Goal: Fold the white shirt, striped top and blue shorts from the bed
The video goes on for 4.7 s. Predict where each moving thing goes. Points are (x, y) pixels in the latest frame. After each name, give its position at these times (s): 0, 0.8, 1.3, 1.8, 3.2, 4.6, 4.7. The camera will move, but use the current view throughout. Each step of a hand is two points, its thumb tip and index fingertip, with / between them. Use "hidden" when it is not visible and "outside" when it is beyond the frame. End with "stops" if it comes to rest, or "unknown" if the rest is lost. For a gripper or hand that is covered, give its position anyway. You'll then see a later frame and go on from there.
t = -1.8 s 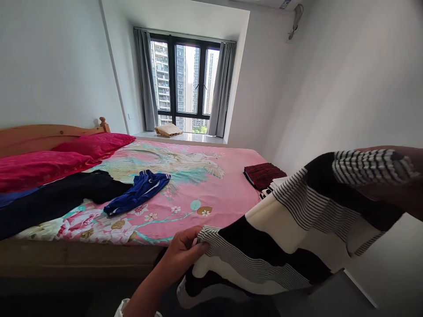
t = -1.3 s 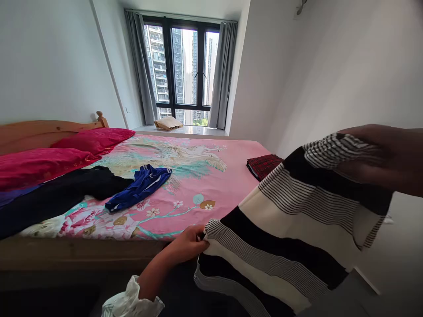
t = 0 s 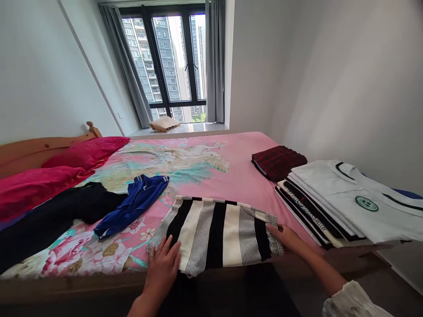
black and cream striped top: (217, 232) (220, 237) (220, 237) (220, 238) (217, 235) (196, 232) (184, 231)
left hand: (176, 255)/(179, 243) (156, 253)/(155, 253) (156, 257)/(155, 256) (153, 256)/(152, 261) (177, 193)/(175, 196) (203, 218)/(210, 212) (186, 233)/(202, 222)

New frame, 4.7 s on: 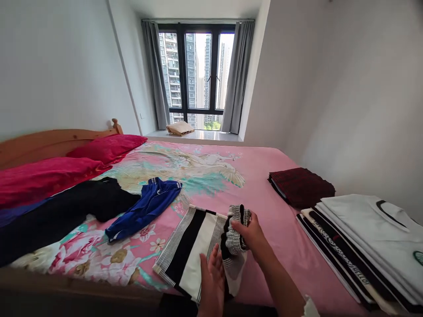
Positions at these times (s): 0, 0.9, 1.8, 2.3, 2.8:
black and cream striped top: (202, 249) (202, 254) (204, 255) (214, 253) (221, 256)
left hand: (204, 252)/(220, 242) (192, 235)/(193, 227) (190, 234)/(185, 231) (224, 221)/(221, 220) (235, 227)/(233, 218)
right hand: (224, 221)/(234, 210) (222, 258)/(224, 255) (230, 249)/(223, 252) (244, 248)/(227, 250) unknown

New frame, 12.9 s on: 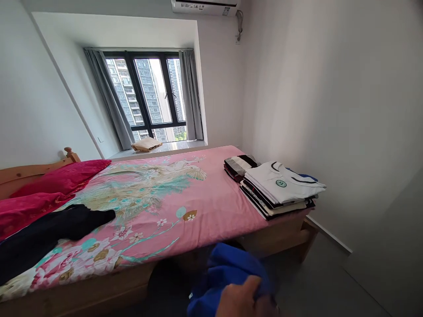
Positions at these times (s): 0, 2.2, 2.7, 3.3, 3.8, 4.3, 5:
blue shorts with white stripes: (228, 277) (193, 257) (194, 276) (196, 313) outside (201, 310) (200, 292)
left hand: (265, 303)/(268, 297) (174, 252)/(192, 240) (175, 254)/(181, 243) (168, 304)/(172, 306) outside/(177, 296) (167, 277)/(166, 279) (181, 256)/(172, 250)

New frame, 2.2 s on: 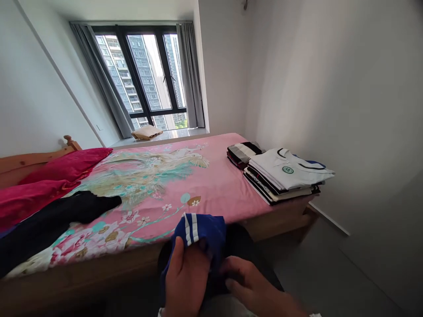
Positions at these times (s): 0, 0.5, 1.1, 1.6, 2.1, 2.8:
blue shorts with white stripes: (200, 240) (202, 257) (205, 289) (207, 302) (209, 286) (209, 272)
left hand: (181, 234)/(199, 224) (182, 237)/(187, 226) (177, 281)/(181, 282) (183, 298)/(185, 274) (175, 257)/(173, 259) (188, 238)/(178, 233)
right hand: (230, 284)/(222, 271) (234, 252)/(228, 252) (238, 239)/(237, 232) (221, 260)/(221, 249) (232, 248)/(235, 230) (228, 237)/(222, 225)

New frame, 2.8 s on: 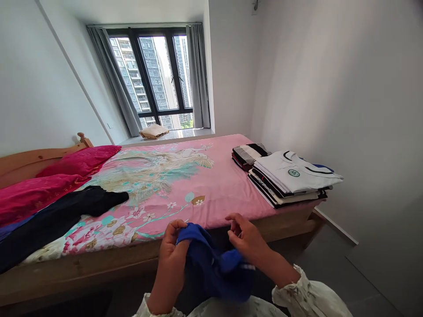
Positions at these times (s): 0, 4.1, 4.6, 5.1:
blue shorts with white stripes: (213, 264) hidden hidden (193, 266)

